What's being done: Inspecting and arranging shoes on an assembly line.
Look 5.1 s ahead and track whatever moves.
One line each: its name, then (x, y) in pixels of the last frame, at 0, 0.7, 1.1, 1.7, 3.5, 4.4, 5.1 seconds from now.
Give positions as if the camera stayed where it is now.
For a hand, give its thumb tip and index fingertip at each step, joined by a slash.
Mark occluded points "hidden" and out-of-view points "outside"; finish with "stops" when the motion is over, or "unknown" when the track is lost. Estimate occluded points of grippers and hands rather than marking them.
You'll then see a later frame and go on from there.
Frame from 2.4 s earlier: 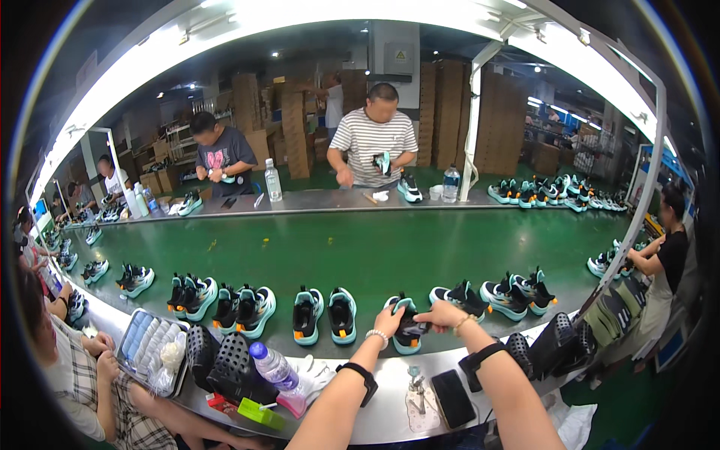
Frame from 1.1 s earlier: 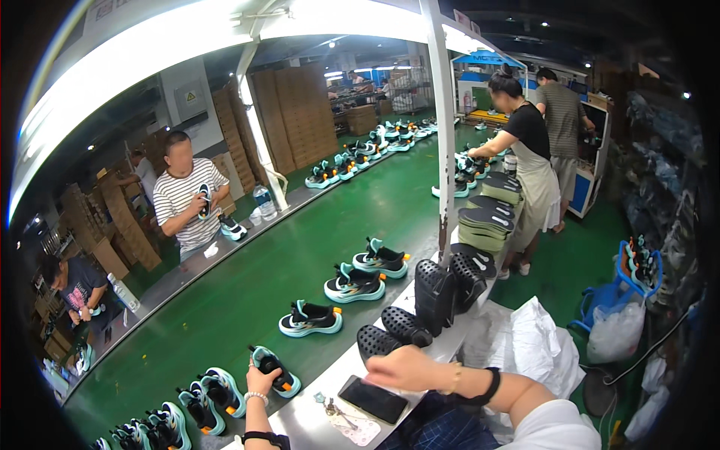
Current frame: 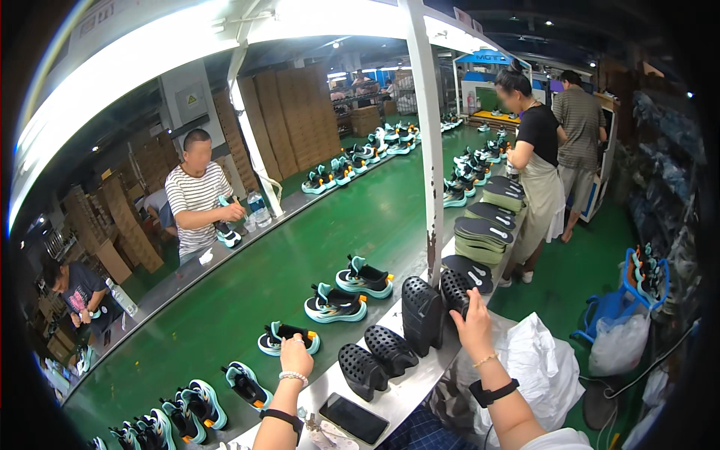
black and mint sneaker: (288, 340) (282, 367) (277, 369) (272, 371) (256, 380) (247, 382) (244, 387)
black perforated insole: (456, 291) (457, 292) (457, 291) (460, 288) (260, 384) hidden hidden
left hand: (301, 349)/(299, 339) (285, 364)/(280, 360) (277, 364)/(274, 365) (280, 384)/(279, 387) (273, 396)/(264, 390) (264, 405)/(256, 399) (252, 402)/(243, 396)
right hand: (455, 312)/(472, 291) (456, 312)/(472, 292) (456, 312)/(473, 291) (460, 309)/(476, 287) (251, 382)/(256, 377) (245, 378)/(247, 381) (229, 393)/(232, 389)

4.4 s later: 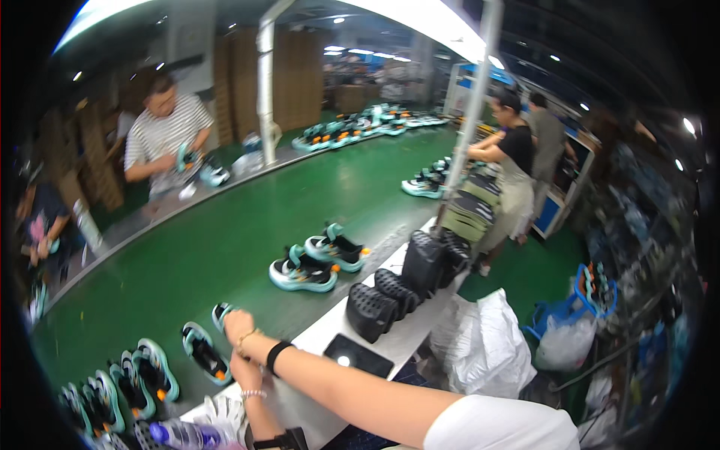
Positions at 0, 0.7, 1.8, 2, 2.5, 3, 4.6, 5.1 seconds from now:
black and mint sneaker: (231, 326) (228, 333) (198, 346) stops
black and mint sneaker: (302, 272) (302, 272) (288, 297) (284, 300) (276, 304) (270, 307) (268, 314) (259, 313)
black perforated insole: hidden (419, 256) (418, 258) (418, 258) (423, 257) (419, 256) (271, 315) hidden
left hand: (253, 351)/(244, 345) (241, 347)/(229, 341) (297, 294)/(293, 297) (289, 295)/(286, 295) (274, 292)/(269, 288) (279, 303)/(275, 306) (248, 301)/(247, 311) (246, 307)/(248, 319)
right hand: (231, 321)/(232, 324) (210, 338)/(213, 335) (424, 252)/(442, 254) (424, 251)/(442, 254) (426, 254)/(444, 255) (423, 253)/(439, 257) (264, 304)/(283, 303) (253, 311)/(259, 316)

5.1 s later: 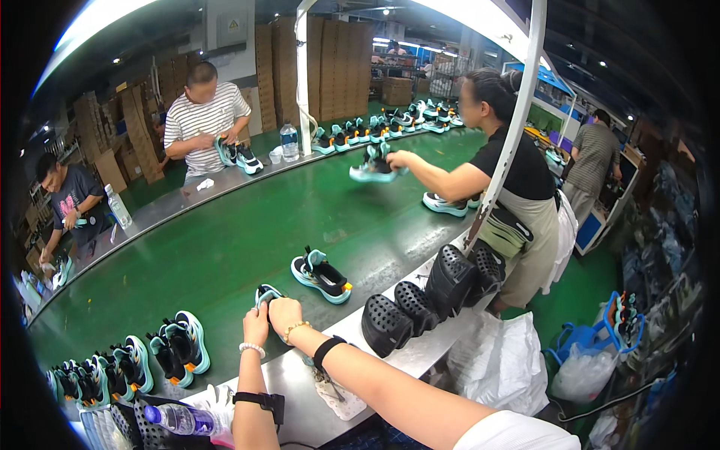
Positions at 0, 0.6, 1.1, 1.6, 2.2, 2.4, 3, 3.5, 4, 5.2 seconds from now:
black and mint sneaker: (276, 309) (270, 312) (270, 319) (265, 321) (261, 324) (259, 324) (230, 326) stops
black and mint sneaker: (321, 277) (321, 277) (321, 277) (321, 277) (321, 277) (321, 277) (321, 277) (287, 295) (278, 297) (268, 311)
black perforated insole: hidden hidden hidden hidden hidden hidden (489, 268) (489, 268) (490, 267) (503, 273)
left hand: (263, 302)/(265, 314) (268, 309)/(258, 306) (271, 315)/(253, 304) (264, 328)/(249, 315) (264, 326)/(245, 315) (262, 326)/(243, 314) (247, 295)/(228, 274) (290, 286)/(288, 287) (279, 290)/(275, 287) (273, 317)/(271, 315)
right hand: (270, 307)/(275, 312) (274, 348)/(289, 344) (390, 376)/(392, 376) (406, 370)/(407, 369) (405, 368)/(406, 367) (406, 368)/(407, 368) (488, 306)/(488, 303) (494, 285)/(501, 275) (474, 289)/(494, 273) (487, 278)/(507, 263)

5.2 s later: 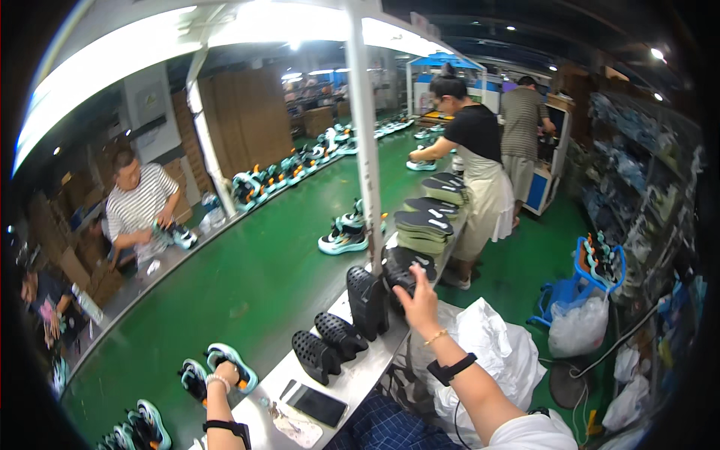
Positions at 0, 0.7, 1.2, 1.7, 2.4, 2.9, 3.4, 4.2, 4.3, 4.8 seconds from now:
black and mint sneaker: (232, 368) (221, 372) (215, 375) (210, 374) (199, 382) (186, 389) stops
black perforated insole: (402, 281) (224, 357) (218, 371) hidden hidden hidden hidden hidden hidden hidden
left hand: (236, 372)/(234, 371) (231, 377)/(229, 375) (244, 390)/(231, 377) (241, 394)/(233, 388) (211, 391)/(199, 383) (245, 400)/(260, 400) (256, 399)/(267, 397) (253, 406)/(260, 403) (254, 405)/(261, 403) (262, 408)/(260, 401)
right hand: (397, 288)/(415, 267) (238, 358)/(245, 344) (220, 370)/(225, 365) (221, 370)/(223, 372) (243, 403)/(236, 402) (290, 442)/(282, 444) (292, 448)/(285, 447) outside stops

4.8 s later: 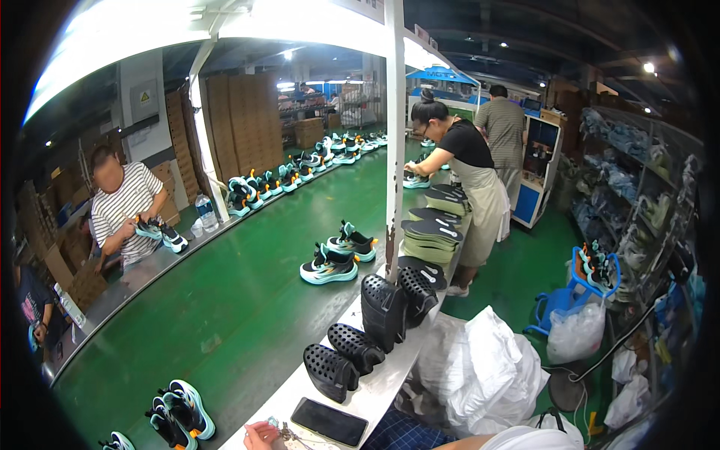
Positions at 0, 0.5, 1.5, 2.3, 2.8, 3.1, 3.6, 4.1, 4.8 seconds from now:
left hand: (270, 429)/(266, 422) (268, 429)/(266, 422) (261, 425)/(272, 423) (261, 426)/(272, 424) (250, 426)/(271, 425) (254, 426)/(273, 423) stops

